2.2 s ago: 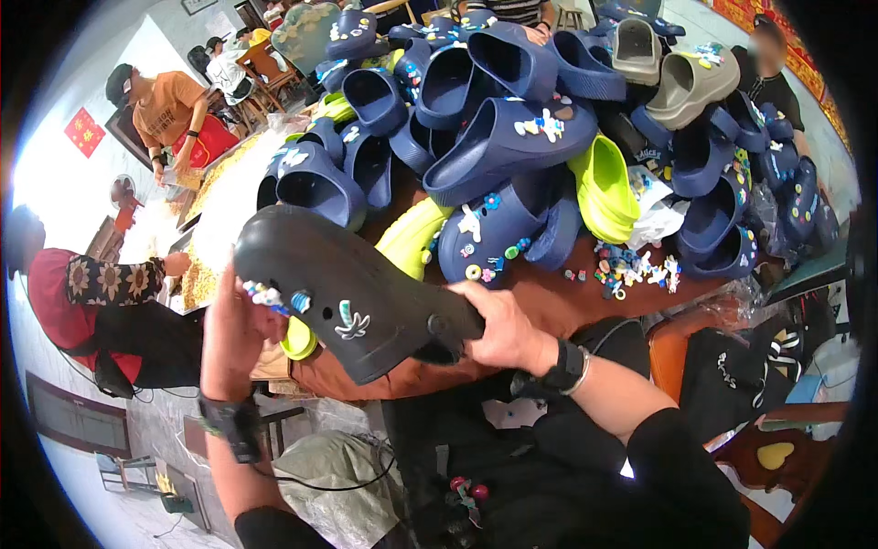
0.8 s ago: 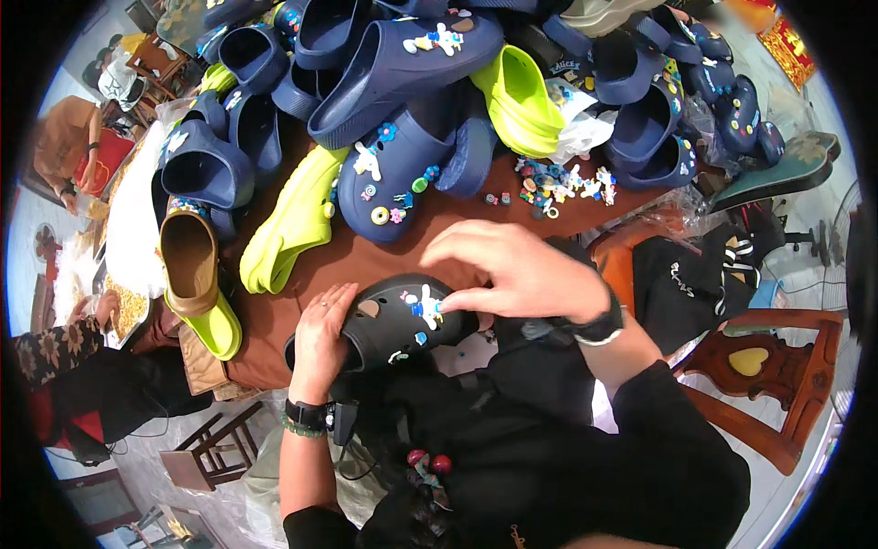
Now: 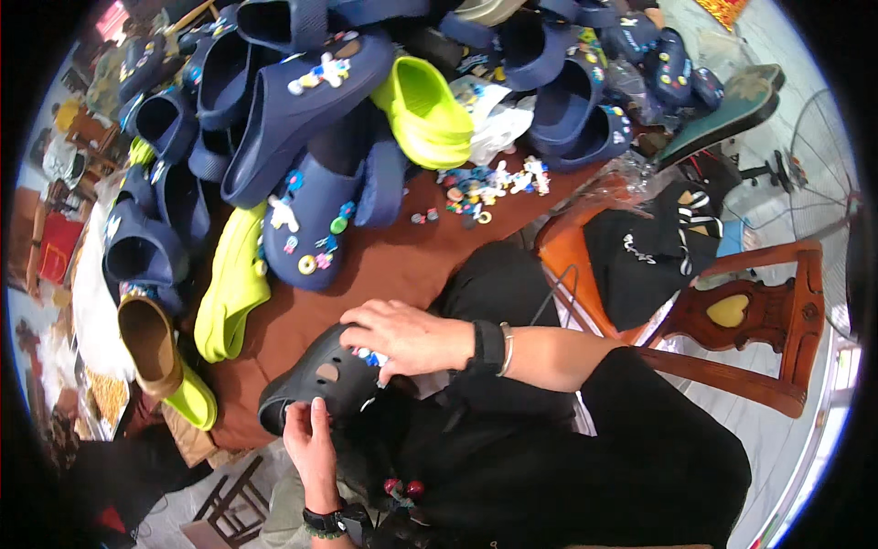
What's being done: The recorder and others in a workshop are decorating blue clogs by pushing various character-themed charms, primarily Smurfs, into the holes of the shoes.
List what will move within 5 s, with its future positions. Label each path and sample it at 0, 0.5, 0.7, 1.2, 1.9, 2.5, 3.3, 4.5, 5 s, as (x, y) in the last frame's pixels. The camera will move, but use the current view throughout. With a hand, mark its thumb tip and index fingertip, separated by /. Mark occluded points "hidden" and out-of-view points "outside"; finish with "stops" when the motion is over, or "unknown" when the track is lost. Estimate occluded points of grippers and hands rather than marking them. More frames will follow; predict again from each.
black clog with charms: (327, 377) (332, 359) (332, 356) (332, 362) (328, 367) (325, 367) (330, 353) (320, 360) (320, 354)
small pink and blue charm: (432, 214) (434, 216) (434, 217) (398, 261) (332, 347) (332, 352) (313, 341) stops
small round pink and blue charm: (417, 217) (417, 217) (417, 217) (417, 217) (417, 217) (417, 217) (417, 217) (336, 386) hidden
left hand: (317, 400)/(316, 409) (290, 355)/(293, 364) (286, 352)/(276, 355) (311, 377)/(300, 351) (315, 373)/(302, 348) (328, 380)/(310, 352) (289, 343)/(293, 333) (289, 332)/(299, 325) (302, 330)/(299, 323)
right hand: (385, 378)/(350, 343) (435, 227)/(439, 208) (440, 212)/(442, 197) (440, 224)/(444, 213) (347, 342)/(343, 333) (348, 341)/(327, 324) (408, 268)/(406, 256) (364, 391)/(366, 388) (353, 382)/(350, 378)

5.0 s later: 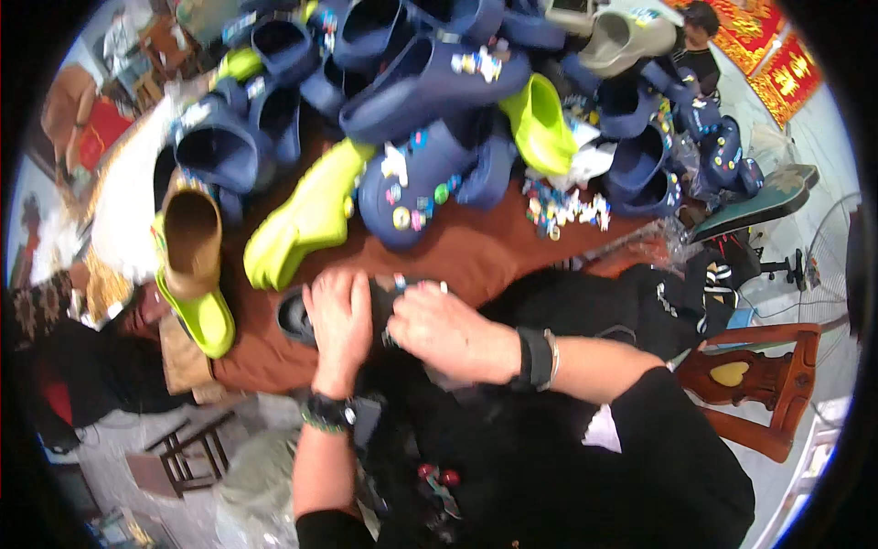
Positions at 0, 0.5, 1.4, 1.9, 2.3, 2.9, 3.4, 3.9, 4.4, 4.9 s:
left hand: (363, 284)/(356, 279) (363, 286)/(362, 281) (373, 293)/(366, 281) (347, 299)/(342, 270) (364, 320)/(341, 289) (362, 356)/(331, 273) (376, 357)/(330, 285) (380, 355)/(333, 295) stops
right hand: (410, 343)/(409, 338) (402, 323)/(382, 299) (413, 325)/(383, 269) (416, 349)/(403, 276) (426, 344)/(399, 288) (517, 248)/(521, 234) (522, 247)/(526, 235) (435, 302)/(446, 283) (434, 290)/(433, 276) (435, 287)/(430, 272)

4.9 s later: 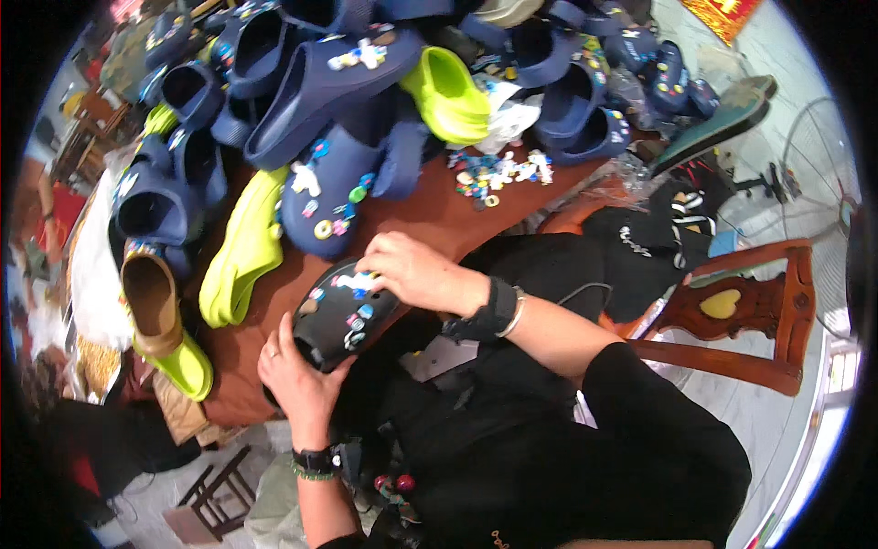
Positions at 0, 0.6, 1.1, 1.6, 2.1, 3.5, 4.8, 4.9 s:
cream ring charm: (491, 200) (491, 200) (487, 199) (391, 287) (391, 288) (395, 285) hidden hidden
left hand: (344, 361)/(285, 315) (345, 345)/(315, 300) (357, 340)/(326, 302) (364, 344)/(335, 313) (366, 344)/(337, 314) stops
right hand: (375, 285)/(365, 272) (496, 200)/(499, 190) (484, 199)/(485, 199) (393, 291)/(391, 282) (395, 285)/(372, 240) (393, 281)/(386, 250) (379, 294)/(382, 245) (379, 295)/(382, 246)

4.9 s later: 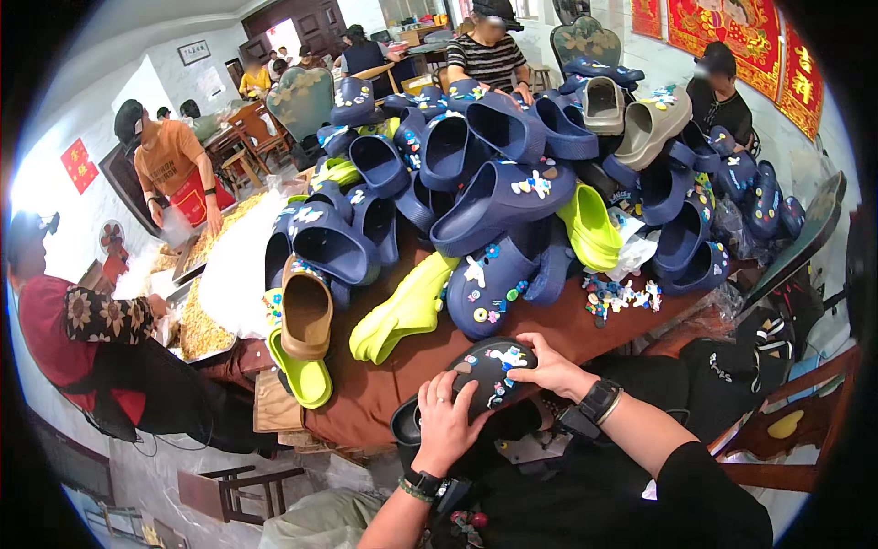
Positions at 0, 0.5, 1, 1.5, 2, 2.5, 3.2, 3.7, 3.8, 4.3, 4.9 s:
black clog with charms: (473, 383) (477, 380) (458, 360) (483, 290) (566, 73) (580, 104) (574, 109) stops
navy blue clog with charms: (375, 228) (375, 228) (375, 228) (375, 228) (375, 228) (375, 228) (375, 228) (375, 214) (376, 208) (337, 162) (490, 385)
left hand: (486, 413)/(474, 384) (484, 417)/(472, 375) (457, 399)/(416, 366) (489, 360)/(438, 327) (411, 364)/(398, 345) (372, 334)/(369, 327) (387, 247)/(366, 221) (402, 247)/(370, 221) (400, 234)/(371, 222) (318, 193)/(324, 194) (430, 466)/(441, 421)
right hand: (506, 377)/(516, 340) (504, 371)/(516, 343) (511, 392)/(522, 330) (550, 365)/(551, 304) (618, 97)/(611, 94) (602, 108)/(601, 122) (632, 247)/(631, 227) (633, 292)/(631, 286) (625, 297)/(622, 290) (613, 330)/(609, 321) (574, 345)/(561, 329)

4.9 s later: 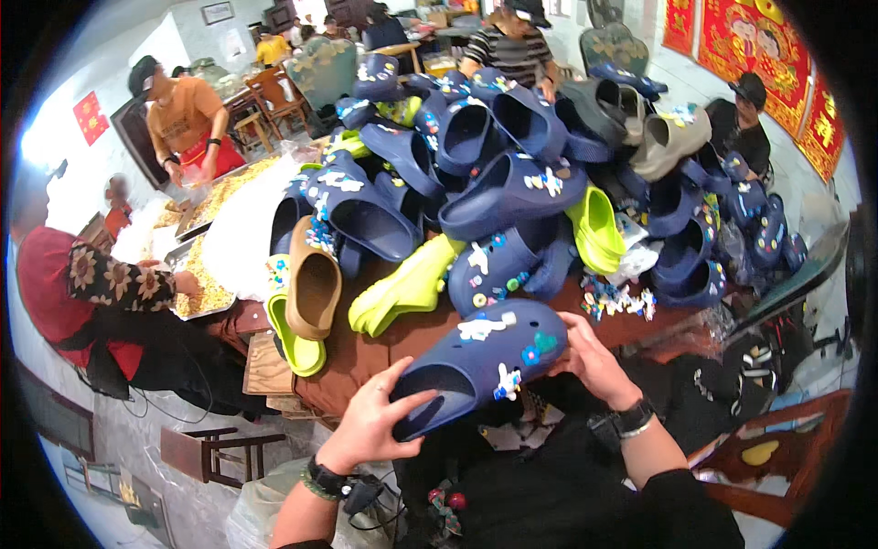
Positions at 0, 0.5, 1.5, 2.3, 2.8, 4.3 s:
navy blue clog with charms: (480, 364) (488, 361) (487, 350) (479, 350) stops
multicolored flower charm: hidden hidden (587, 301) (517, 347) (513, 355) (516, 347)
left hand: (414, 437)/(430, 393) (410, 413)/(433, 377) (463, 368)/(451, 341) (468, 375)/(456, 347) (472, 381)/(460, 353) (436, 354)/(434, 333)
right hand: (564, 336)/(554, 320) (522, 371)/(535, 350) (589, 310)/(592, 302) (525, 347)/(525, 341) (514, 355)/(521, 349) (492, 383)/(497, 361)

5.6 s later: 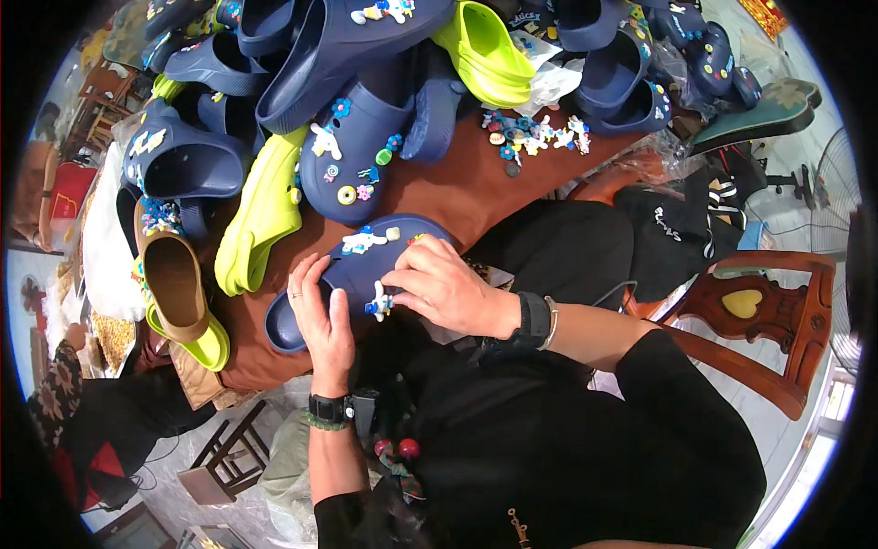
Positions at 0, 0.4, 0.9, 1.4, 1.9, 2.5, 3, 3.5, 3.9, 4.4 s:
small blue and white charm: hidden hidden hidden hidden (514, 127) (513, 136) (400, 260) (394, 243) (389, 286) (394, 285)
left hand: (341, 290)/(326, 261) (373, 295)/(333, 254) (372, 300)/(332, 258) (374, 302)/(334, 259) (374, 300)/(332, 258) (372, 297)/(334, 257) (373, 293)/(335, 255) (378, 297)/(336, 255) (381, 299)/(337, 254) (385, 301)/(339, 254)
right hand: (400, 301)/(394, 284) (405, 308)/(405, 294) (489, 194)/(493, 188) (514, 139)/(509, 124) (510, 139)/(515, 130) (512, 144)/(516, 138) (413, 276)/(414, 265) (408, 269)/(400, 254) (399, 289)/(398, 276) (402, 283)/(382, 254)

